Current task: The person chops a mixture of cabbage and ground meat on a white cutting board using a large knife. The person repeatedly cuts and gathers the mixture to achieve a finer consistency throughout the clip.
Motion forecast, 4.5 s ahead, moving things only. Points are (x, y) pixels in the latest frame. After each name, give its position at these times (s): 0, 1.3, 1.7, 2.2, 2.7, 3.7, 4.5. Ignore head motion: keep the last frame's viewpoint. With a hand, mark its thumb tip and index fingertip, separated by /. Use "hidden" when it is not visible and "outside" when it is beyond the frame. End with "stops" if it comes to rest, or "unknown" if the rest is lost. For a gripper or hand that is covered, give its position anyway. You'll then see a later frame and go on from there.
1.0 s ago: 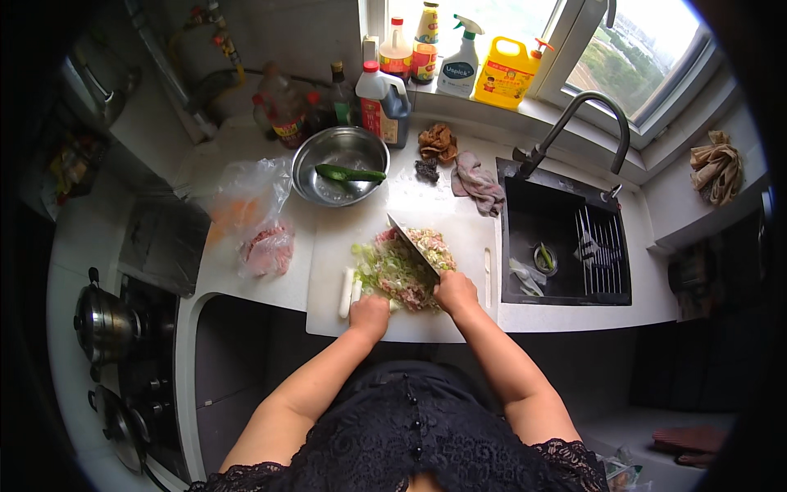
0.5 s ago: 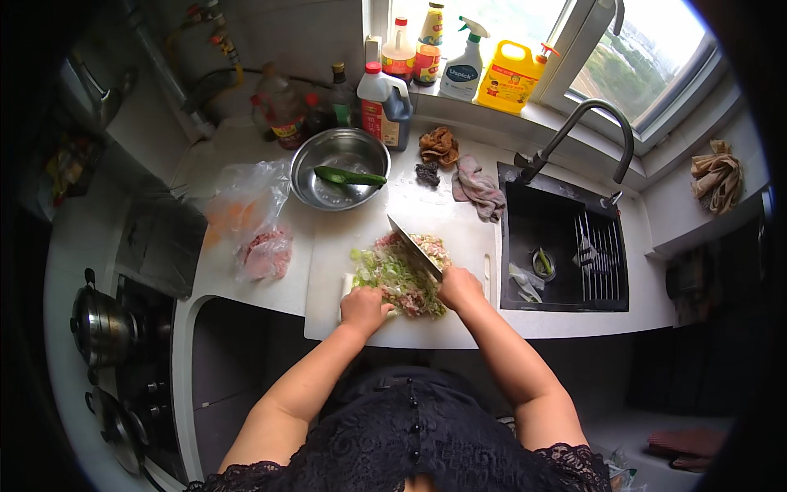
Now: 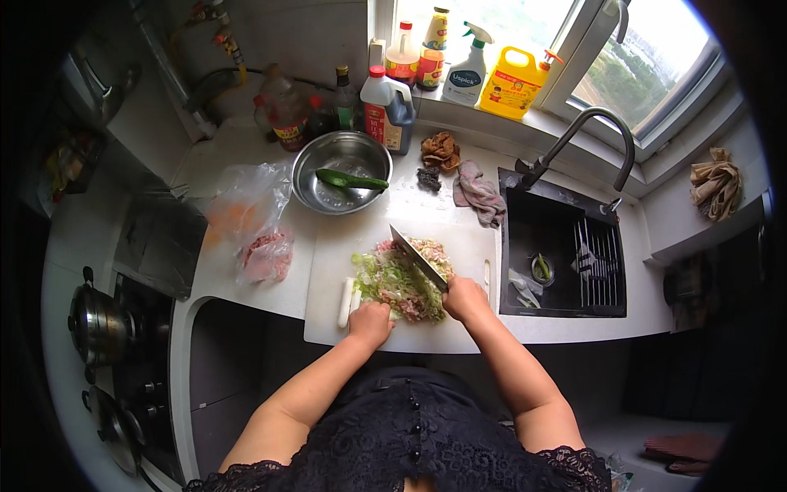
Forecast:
large kitchen knife: (419, 258) (414, 257) (383, 266) (399, 260) (409, 251) (407, 252) (395, 249)
left hand: (393, 324)/(384, 315) (375, 256)/(373, 253) (378, 305)/(376, 303) (384, 322)/(384, 316) stops
right hand: (449, 291)/(450, 291) (440, 300)/(440, 298) (413, 297)/(416, 297) (427, 294)/(427, 292) (436, 289)/(439, 287) (434, 289)/(436, 287) (427, 291)/(428, 289)

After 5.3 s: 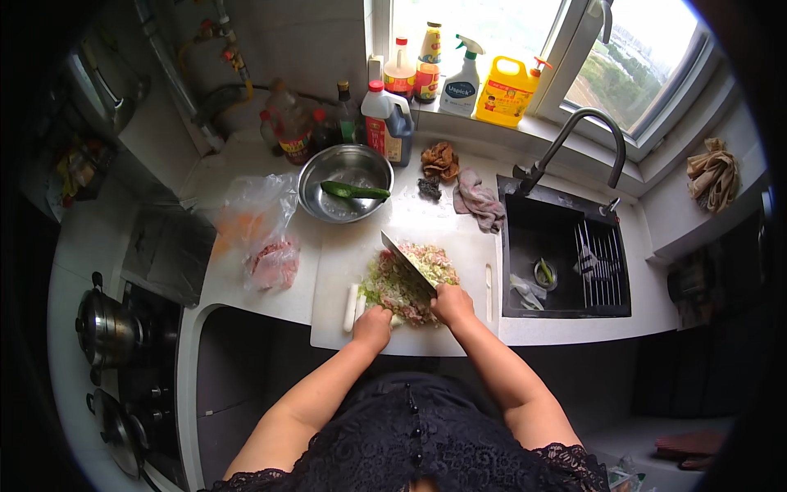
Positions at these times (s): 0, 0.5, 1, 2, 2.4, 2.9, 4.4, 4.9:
large kitchen knife: (409, 264) (396, 257) (404, 265) (416, 253) (423, 253) (431, 253) (393, 271) (409, 263)
right hand: (436, 297)/(438, 296) (426, 296)/(429, 294) (433, 298)/(435, 297) (443, 291)/(444, 289) (452, 289)/(452, 287) (457, 291)/(458, 288) (426, 303)/(428, 301) (437, 297)/(439, 295)

